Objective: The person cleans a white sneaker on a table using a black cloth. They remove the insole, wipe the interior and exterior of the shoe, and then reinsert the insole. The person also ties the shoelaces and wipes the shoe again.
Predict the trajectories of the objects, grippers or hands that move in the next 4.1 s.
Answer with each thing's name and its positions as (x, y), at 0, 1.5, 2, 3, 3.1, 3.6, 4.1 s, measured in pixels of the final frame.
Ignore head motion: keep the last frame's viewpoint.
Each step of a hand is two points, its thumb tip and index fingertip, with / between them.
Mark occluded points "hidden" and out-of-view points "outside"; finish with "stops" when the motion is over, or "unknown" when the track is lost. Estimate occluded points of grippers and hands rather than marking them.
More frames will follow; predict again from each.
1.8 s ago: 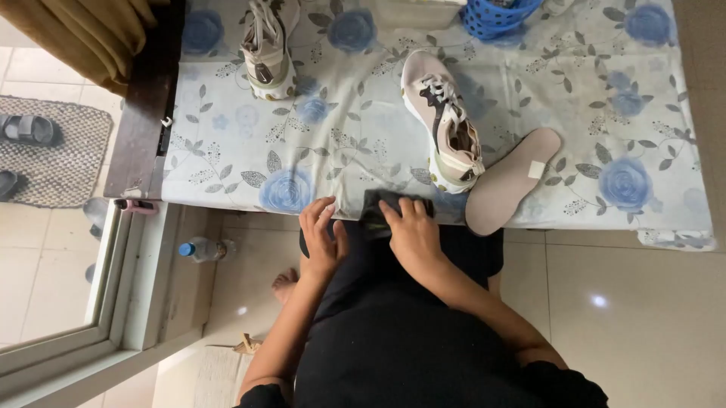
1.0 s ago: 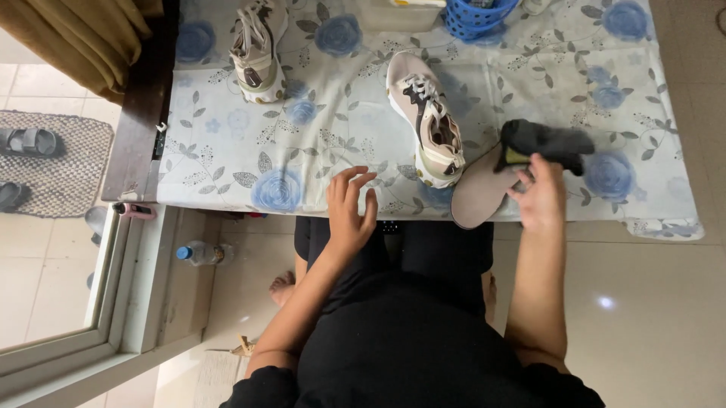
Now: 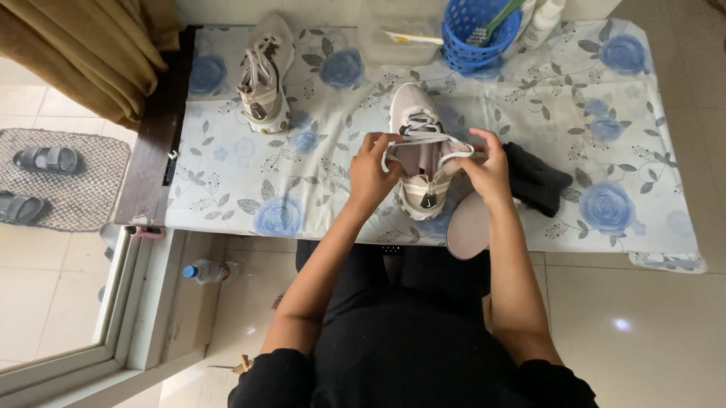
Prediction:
white lace-up sneaker: (419, 151) (421, 134) (420, 144) (427, 144) stops
left hand: (389, 166)/(400, 142) (432, 157)/(431, 150) (387, 159)/(394, 152) (421, 158)/(421, 146) (429, 153)/(424, 140) (418, 153)/(418, 135) (419, 115)/(417, 119)
right hand: (461, 156)/(472, 129) (434, 160)/(432, 145) (460, 158)/(448, 140) (437, 167)/(433, 154) (444, 165)/(441, 151) (454, 139)/(455, 130) (451, 146)/(459, 144)

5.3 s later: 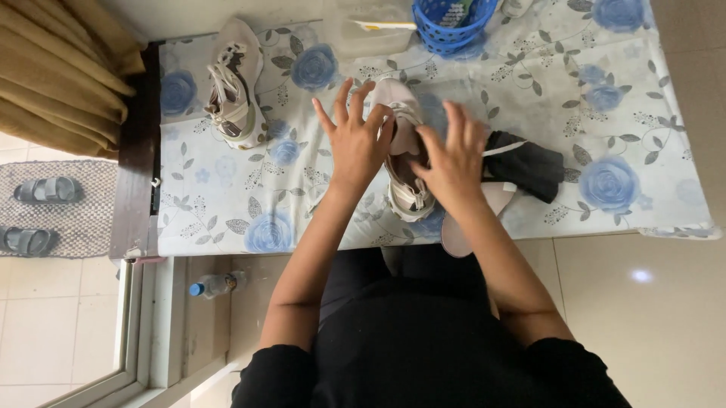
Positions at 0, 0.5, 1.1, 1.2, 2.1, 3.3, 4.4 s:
white lace-up sneaker: (405, 150) (406, 149) (402, 149) (401, 148) (401, 152) (385, 149) (385, 149)
pinkish-beige insole: (475, 215) (475, 215) (475, 215) (475, 215) (482, 209) (402, 249) (412, 228)
left hand: (388, 117)/(386, 117) (389, 149)/(387, 125) (381, 123)/(381, 122) (385, 123)/(381, 124) (379, 121)/(378, 119) (432, 217)/(425, 223) (373, 173)/(361, 183)
right hand: (414, 160)/(421, 128) (438, 128)/(440, 128) (434, 119)/(446, 124) (433, 122)/(448, 127) (487, 221)/(491, 219) (461, 220)/(461, 202) (497, 227)/(496, 229)

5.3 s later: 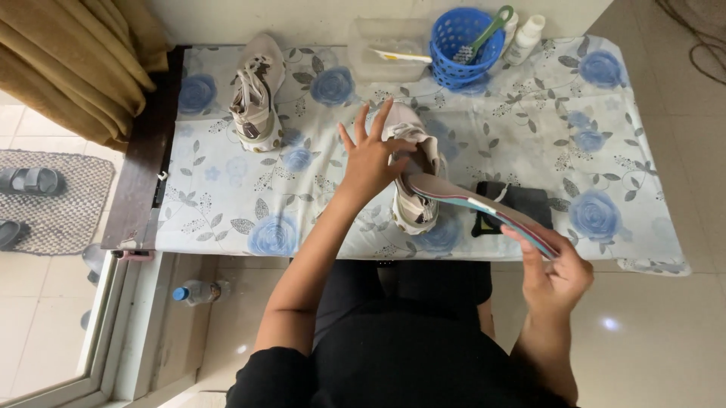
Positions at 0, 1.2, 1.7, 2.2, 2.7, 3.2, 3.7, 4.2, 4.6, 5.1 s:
white lace-up sneaker: (414, 162) (409, 160) (408, 161) (409, 162) (410, 161) (410, 163) (419, 162) (427, 160) (429, 161) (407, 148)
pinkish-beige insole: (476, 205) (423, 203) (411, 194) (418, 195) (419, 187) (412, 193) (423, 175) (419, 177) (430, 162) (413, 153)
left hand: (402, 161)/(415, 154) (389, 170)/(415, 138) (388, 175)/(418, 139) (385, 174)/(412, 132) (381, 174)/(413, 131) (386, 174)/(417, 129) (394, 171)/(423, 127) (412, 163)/(433, 136) (409, 176)/(438, 133) (396, 167)/(419, 126)
right hand: (525, 240)/(526, 223) (436, 214)/(432, 198) (424, 211)/(419, 190) (443, 215)/(425, 182) (435, 174)/(425, 165) (425, 172)/(416, 168) (443, 150)/(432, 149) (433, 193)/(417, 168) (433, 192)/(434, 197) (418, 175)/(419, 182)

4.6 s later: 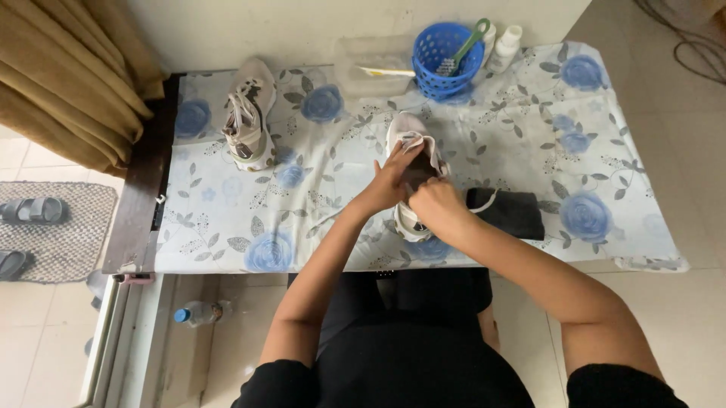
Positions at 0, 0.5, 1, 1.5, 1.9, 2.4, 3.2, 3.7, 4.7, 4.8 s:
white lace-up sneaker: (415, 172) (392, 161) (383, 170) (381, 168) (380, 163) (380, 162) (379, 164) (378, 164) (389, 164) (388, 164)
pinkish-beige insole: (417, 173) (401, 165) hidden hidden hidden (390, 176) stops
left hand: (398, 188)/(423, 145) (383, 180)/(404, 140) (365, 170)/(373, 141) (355, 175)/(379, 134) (358, 171)/(380, 138) (372, 172)/(376, 143) (365, 179)/(376, 142) (364, 173)/(376, 133) (374, 183)/(389, 149) (371, 180)/(382, 154)
right hand: (423, 202)/(424, 207) (407, 186)/(408, 193) (372, 155)/(378, 159) (342, 169)/(356, 173) (342, 173)/(358, 174) (392, 215)/(402, 195) (358, 206)/(378, 186) (374, 215)/(380, 196) (418, 161)/(407, 147) (418, 154)/(407, 145)

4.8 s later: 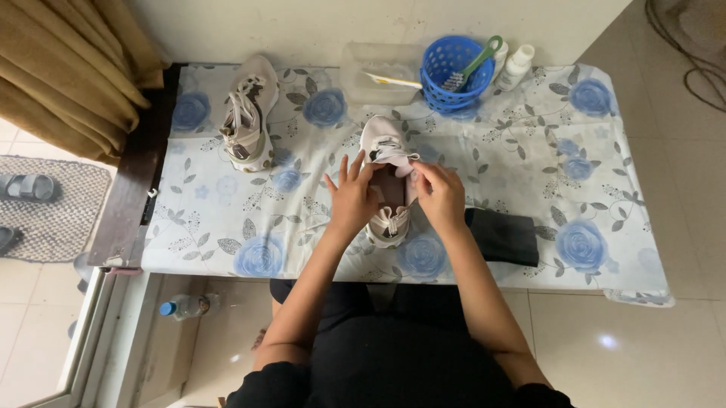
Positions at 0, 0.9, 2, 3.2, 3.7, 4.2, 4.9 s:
left hand: (368, 195)/(381, 169) (390, 172)/(383, 165) (358, 193)/(347, 162) (358, 191)/(360, 199) (362, 187)/(356, 188) (377, 198)/(369, 178) (364, 194)/(366, 160)
right hand: (418, 173)/(408, 164) (398, 200)/(409, 192) (400, 196)/(409, 190) (401, 204)/(410, 197) (401, 197)/(411, 196) (401, 199)/(403, 196) (406, 192)/(404, 189)

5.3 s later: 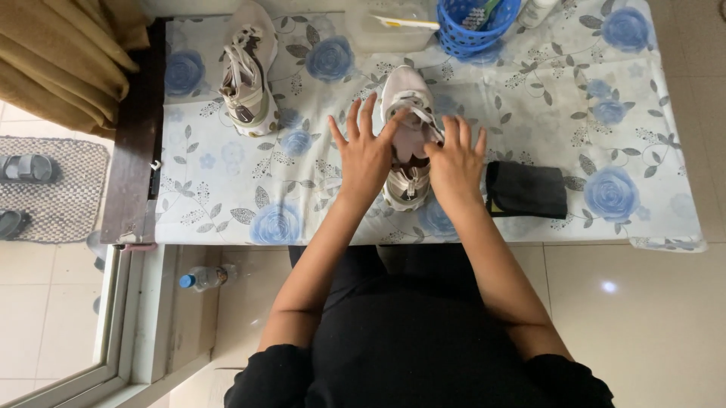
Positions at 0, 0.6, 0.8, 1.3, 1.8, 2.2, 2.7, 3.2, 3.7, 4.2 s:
white lace-up sneaker: (407, 136) (406, 136) (402, 137) (385, 160) (394, 152) (386, 152) stops
black cloth: (526, 190) (526, 190) (526, 190) (523, 186) (424, 113) (409, 125) (441, 109) (443, 80) (415, 89) (409, 103)
left hand: (384, 133)/(401, 111) (384, 151)/(397, 126) (372, 146)/(371, 113) (363, 157)/(370, 125) (394, 188)/(388, 156) (386, 183)/(385, 162) (385, 184)/(389, 164) (387, 185)/(388, 165) (387, 183)/(388, 164) (386, 182)/(385, 156)
right hand: (429, 153)/(428, 152) (429, 149)/(425, 144) (459, 151)/(465, 134) (510, 192)/(525, 172) (436, 134)/(420, 95) (423, 146)/(408, 121) (446, 130)/(439, 97) (444, 97)/(469, 61) (423, 102)/(416, 80) (416, 117)/(399, 106)

